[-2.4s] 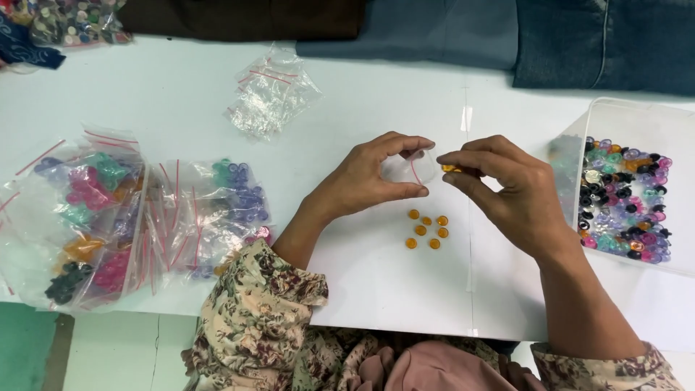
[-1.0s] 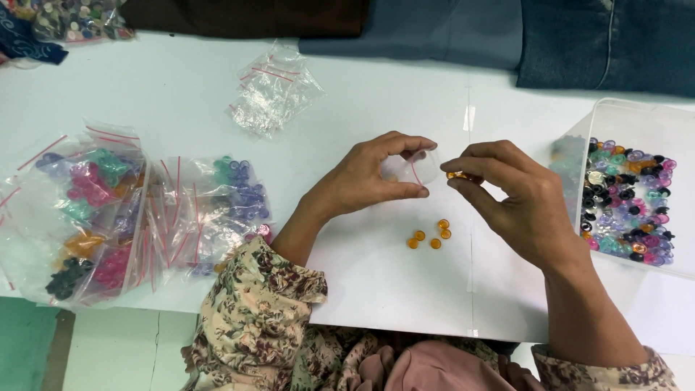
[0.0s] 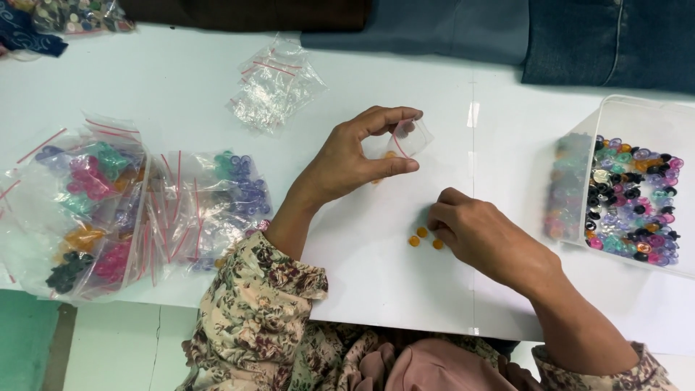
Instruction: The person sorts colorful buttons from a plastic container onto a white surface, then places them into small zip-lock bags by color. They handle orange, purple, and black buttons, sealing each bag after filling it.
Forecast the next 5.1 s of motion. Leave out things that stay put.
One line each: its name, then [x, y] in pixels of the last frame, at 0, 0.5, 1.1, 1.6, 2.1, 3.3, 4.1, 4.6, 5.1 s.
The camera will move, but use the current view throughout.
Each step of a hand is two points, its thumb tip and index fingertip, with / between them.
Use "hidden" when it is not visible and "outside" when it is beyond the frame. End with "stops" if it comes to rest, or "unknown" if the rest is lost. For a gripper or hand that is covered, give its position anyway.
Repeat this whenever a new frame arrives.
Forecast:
small zip-lock bag: [400, 147] [424, 178] [428, 176] [420, 169] [414, 163] [410, 173] [415, 171] [401, 154] [401, 127]
orange buttons: [468, 192] [481, 174] [500, 206] hidden hidden hidden hidden hidden hidden
three orange buttons: [425, 239] [425, 239] [425, 239] [425, 239] [425, 239] [447, 159] hidden hidden hidden
left hand: [418, 170]/[418, 112] [437, 203]/[449, 155] [436, 202]/[448, 154] [429, 195]/[440, 147] [424, 188]/[434, 139] [425, 196]/[440, 147] [424, 197]/[443, 145] [405, 150]/[428, 125] [394, 125]/[419, 103]
right hand: [441, 233]/[433, 224] [463, 176]/[463, 172] [476, 161]/[475, 146] [480, 199]/[467, 196] [454, 200]/[449, 184] [448, 169]/[434, 148] [437, 168]/[417, 141] [436, 152]/[428, 125] [410, 137]/[411, 132]

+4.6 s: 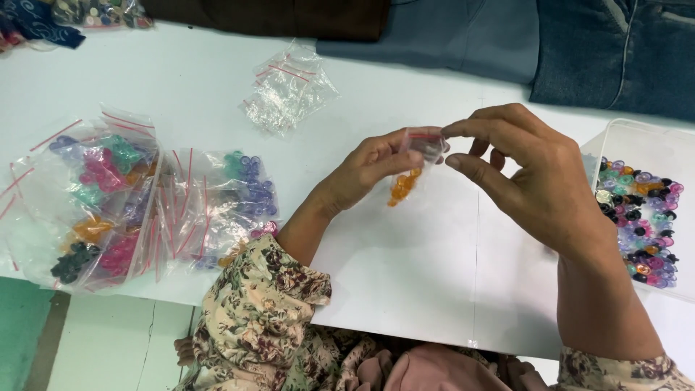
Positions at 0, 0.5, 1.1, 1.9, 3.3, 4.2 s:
small zip-lock bag: [415, 161] [416, 135] [424, 135] [432, 132] [433, 143] [410, 142]
left hand: [421, 157]/[442, 134] [411, 132]/[436, 112] [418, 163]/[408, 169] [434, 169]/[422, 126] [427, 155]/[421, 149] [407, 134]/[406, 128]
right hand: [452, 160]/[445, 134] [423, 145]/[425, 140] [442, 128]/[441, 125] [453, 121]/[451, 121] [441, 126]/[441, 131] [399, 163]/[400, 160]

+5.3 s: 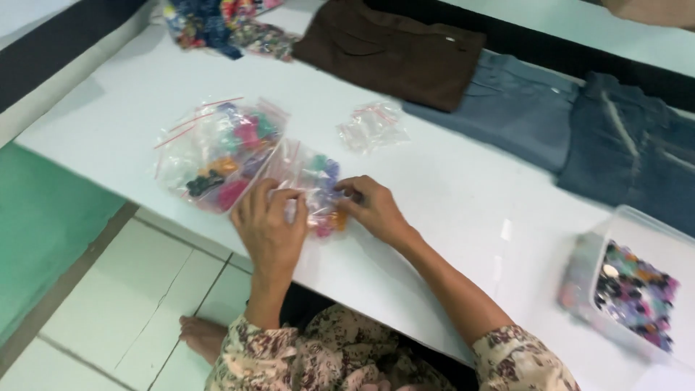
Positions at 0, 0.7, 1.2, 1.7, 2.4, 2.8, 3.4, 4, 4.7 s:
purple button: hidden hidden hidden hidden hidden [594, 278] [491, 242] [488, 237] [488, 237]
left hand: [298, 199]/[293, 195] [577, 248]/[584, 241] [592, 253]/[604, 254] [596, 268]/[603, 271] [596, 268]/[600, 268] [591, 255]/[587, 246] [510, 222]/[508, 213] [611, 289]/[612, 296] [631, 276]/[630, 268]
right hand: [334, 202]/[336, 187] [639, 251]/[630, 232] [623, 298]/[615, 275] [617, 300]/[615, 293] [651, 287]/[640, 283] [635, 268]/[624, 260] [524, 247]/[522, 234] [645, 322]/[638, 315] [678, 280]/[675, 280]

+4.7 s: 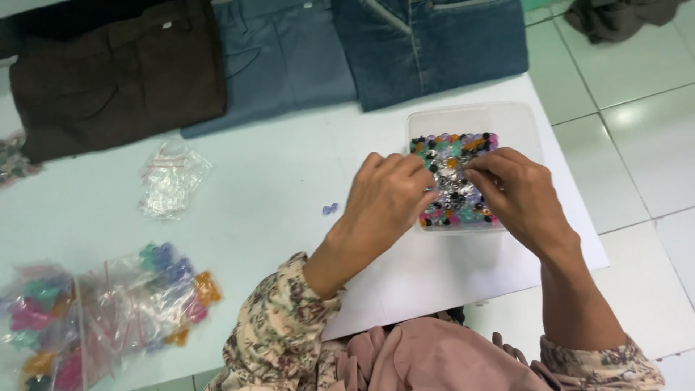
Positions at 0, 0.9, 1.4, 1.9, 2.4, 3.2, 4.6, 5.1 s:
purple button: hidden hidden hidden hidden [355, 232] hidden [327, 242] [327, 242]
purple button: hidden hidden hidden hidden [387, 242] hidden [338, 240] [338, 240]
left hand: [433, 191]/[428, 186] [354, 225]/[351, 208] [458, 194]/[462, 196] [453, 188]/[456, 188] [353, 241]/[349, 226] [394, 220]/[394, 212] [444, 186]/[448, 184] [337, 260]/[333, 250]
right hand: [468, 169]/[470, 166] [389, 233]/[383, 225] [489, 206]/[483, 199] [474, 192]/[478, 183] [385, 253]/[377, 238] [438, 213]/[439, 197] [471, 175]/[470, 168] [363, 265]/[355, 254]

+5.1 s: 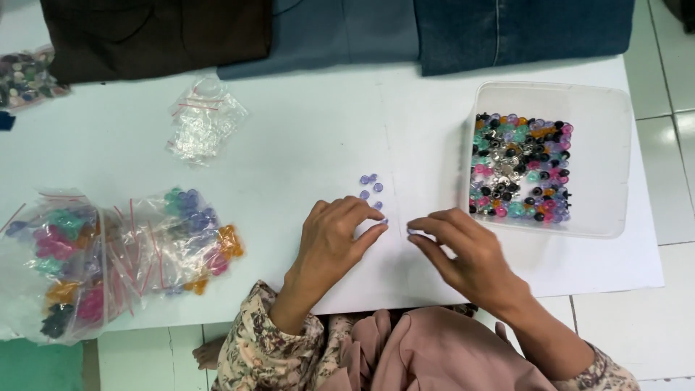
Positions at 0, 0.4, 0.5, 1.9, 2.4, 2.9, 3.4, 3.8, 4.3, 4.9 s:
pile of empty zip-lock bags: [204, 121] [204, 121] [204, 121] [204, 121] [204, 121] [204, 121] [204, 121] [204, 121] [194, 137] [272, 141]
purple button: [384, 222] [368, 224] hidden hidden hidden hidden [368, 222] stops
purple button: [410, 230] [380, 225] stops
purple button: hidden hidden hidden hidden hidden [434, 157] [354, 166] hidden hidden hidden
purple button: hidden hidden hidden hidden [523, 136] [517, 135] [369, 166] hidden hidden hidden
left hand: [383, 227]/[379, 216] [370, 230]/[367, 218] [380, 225]/[377, 211] [484, 174]/[485, 179] [491, 168]/[499, 170] [437, 165]/[450, 145] [356, 170]/[360, 149] [272, 176]/[274, 149] [214, 196]/[211, 174] [268, 193]/[268, 179]
right hand: [413, 236]/[408, 224] [390, 229]/[385, 219] [402, 237]/[395, 225] [536, 147]/[531, 136] [537, 139]/[539, 135] [526, 139]/[528, 133] [378, 168]/[370, 160] [317, 166]/[313, 156] [165, 150]/[152, 120] [253, 165]/[245, 143]

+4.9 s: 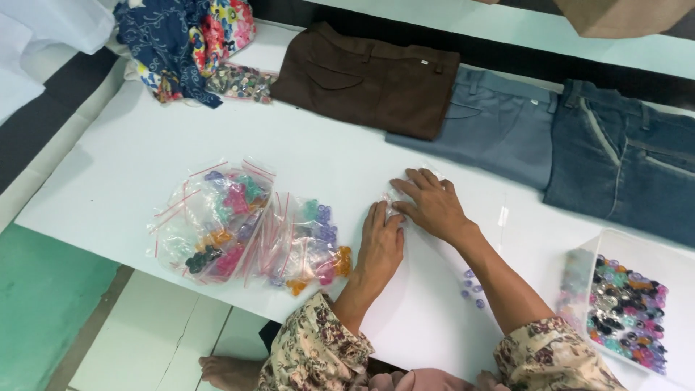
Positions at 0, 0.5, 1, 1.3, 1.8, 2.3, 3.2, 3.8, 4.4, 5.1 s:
small zip-lock bag: hidden hidden [470, 196] [481, 213] [476, 224] [474, 227] [468, 220] [474, 226] [465, 213] [464, 209]
pile of empty zip-lock bags: [407, 193] [435, 210] [446, 199] [451, 188] stops
left hand: [399, 230]/[401, 220] [418, 238]/[423, 229] [437, 229]/[436, 211] [487, 224]/[483, 217] [476, 225]/[473, 225] [489, 251]/[488, 205] [486, 242]/[479, 204] [492, 250]/[488, 210] [483, 233]/[476, 196] [484, 226]/[472, 187]
right hand: [397, 204]/[394, 186] [456, 214]/[453, 185] [483, 193]/[484, 173] [498, 221]/[497, 202] [488, 232]/[489, 225] [485, 235]/[486, 238] [484, 248]/[478, 240] [499, 233]/[499, 217] [499, 248]/[497, 233] [495, 251]/[488, 240]

